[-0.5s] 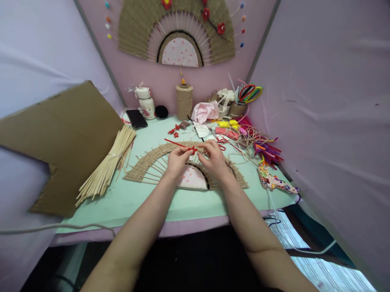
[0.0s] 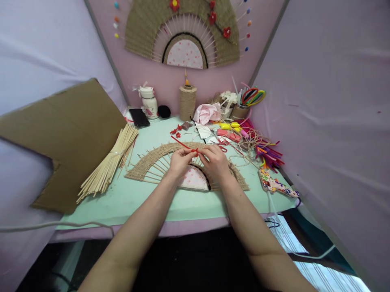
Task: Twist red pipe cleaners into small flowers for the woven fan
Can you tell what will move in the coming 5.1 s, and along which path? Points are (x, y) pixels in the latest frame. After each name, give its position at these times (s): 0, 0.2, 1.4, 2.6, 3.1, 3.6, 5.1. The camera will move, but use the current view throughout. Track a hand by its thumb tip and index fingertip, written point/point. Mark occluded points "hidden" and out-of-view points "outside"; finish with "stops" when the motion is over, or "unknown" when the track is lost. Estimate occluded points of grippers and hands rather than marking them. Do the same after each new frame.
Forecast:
red pipe cleaner: (192, 149) (193, 148) (196, 149) (200, 151) (204, 154) (205, 154) (199, 151)
left hand: (198, 152)/(194, 152) (199, 152)/(195, 152) (200, 152)/(196, 150) (201, 155)/(199, 153) (204, 159)/(202, 155) (205, 157)/(201, 153) (198, 155)/(199, 154)
right hand: (199, 154)/(197, 153) (200, 152)/(200, 157) (200, 151)/(204, 157) (201, 151)/(201, 150) (204, 153)/(202, 151) (203, 152)/(208, 151) (208, 150)/(209, 146)

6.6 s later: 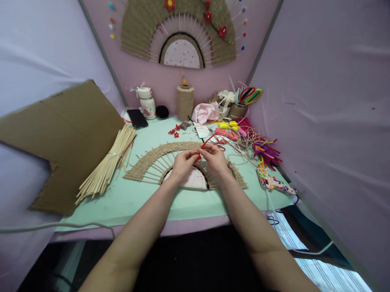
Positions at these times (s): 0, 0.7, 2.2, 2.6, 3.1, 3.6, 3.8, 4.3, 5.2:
left hand: (199, 154)/(200, 155) (197, 155)/(197, 155) (196, 155)/(198, 155) (195, 156)/(197, 154) (194, 159)/(196, 157) (193, 156)/(195, 152) (193, 155)/(197, 152) (194, 155)/(192, 148) (196, 154)/(195, 153)
right hand: (199, 150)/(203, 146) (200, 149)/(201, 150) (199, 153)/(198, 153) (199, 153)/(197, 152) (199, 156)/(197, 158) (197, 157)/(195, 156) stops

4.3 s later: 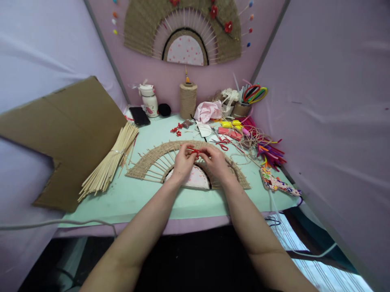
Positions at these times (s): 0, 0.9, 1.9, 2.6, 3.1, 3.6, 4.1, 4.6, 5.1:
left hand: (196, 154)/(194, 147) (199, 153)/(198, 152) (198, 153)/(200, 151) (197, 154)/(197, 154) stops

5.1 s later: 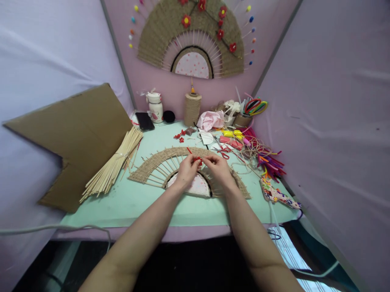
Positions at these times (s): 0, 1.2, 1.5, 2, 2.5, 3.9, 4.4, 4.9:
left hand: (200, 160)/(200, 160) (200, 163)/(198, 154) (200, 163)/(200, 154) (198, 161)/(196, 158) (198, 161)/(197, 150) (203, 160)/(195, 150) (205, 162)/(199, 151) (202, 159)/(201, 152)

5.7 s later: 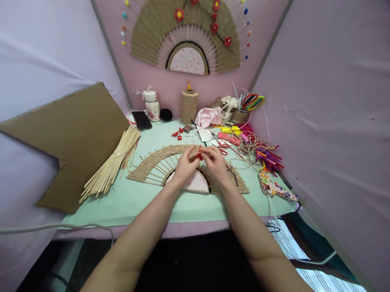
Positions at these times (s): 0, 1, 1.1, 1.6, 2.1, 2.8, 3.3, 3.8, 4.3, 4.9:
red pipe cleaner: (200, 155) (198, 156) (198, 156) (199, 156) (199, 157) (201, 160) (200, 161) (199, 159) (198, 162) (198, 157)
left hand: (199, 161)/(196, 145) (197, 159)/(199, 156) (197, 158)/(199, 157) (197, 159)/(198, 159) (197, 160)/(199, 159) (199, 159)/(198, 157) (197, 160)/(196, 150) (197, 158)/(193, 148) (196, 160)/(196, 152) (198, 155)/(196, 155)
right hand: (203, 153)/(199, 151) (200, 157)/(198, 157) (200, 157)/(198, 157) (201, 158)/(199, 158) (201, 159)/(201, 160) (201, 155)/(201, 158) (201, 156)/(200, 159) (200, 157)/(199, 158) (200, 159)/(199, 161) (204, 151)/(201, 153)

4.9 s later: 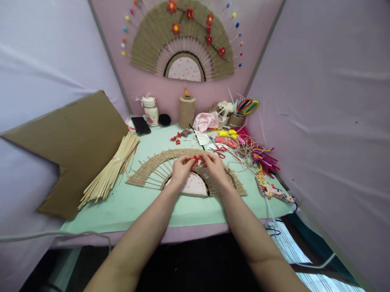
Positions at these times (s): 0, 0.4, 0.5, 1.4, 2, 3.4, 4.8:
red pipe cleaner: (196, 161) (197, 162) (197, 162) (198, 161) (200, 164) (195, 158) (181, 151)
left hand: (196, 158)/(194, 159) (196, 162)/(196, 161) (197, 161)/(196, 161) (197, 160)/(193, 155) (200, 164)/(194, 155) (196, 158)/(190, 151) (188, 151)/(184, 147)
right hand: (202, 155)/(198, 156) (198, 160)/(197, 161) (198, 160)/(197, 161) (199, 160)/(197, 159) (201, 160)/(198, 159) (204, 153)/(200, 153) (214, 150)/(214, 147)

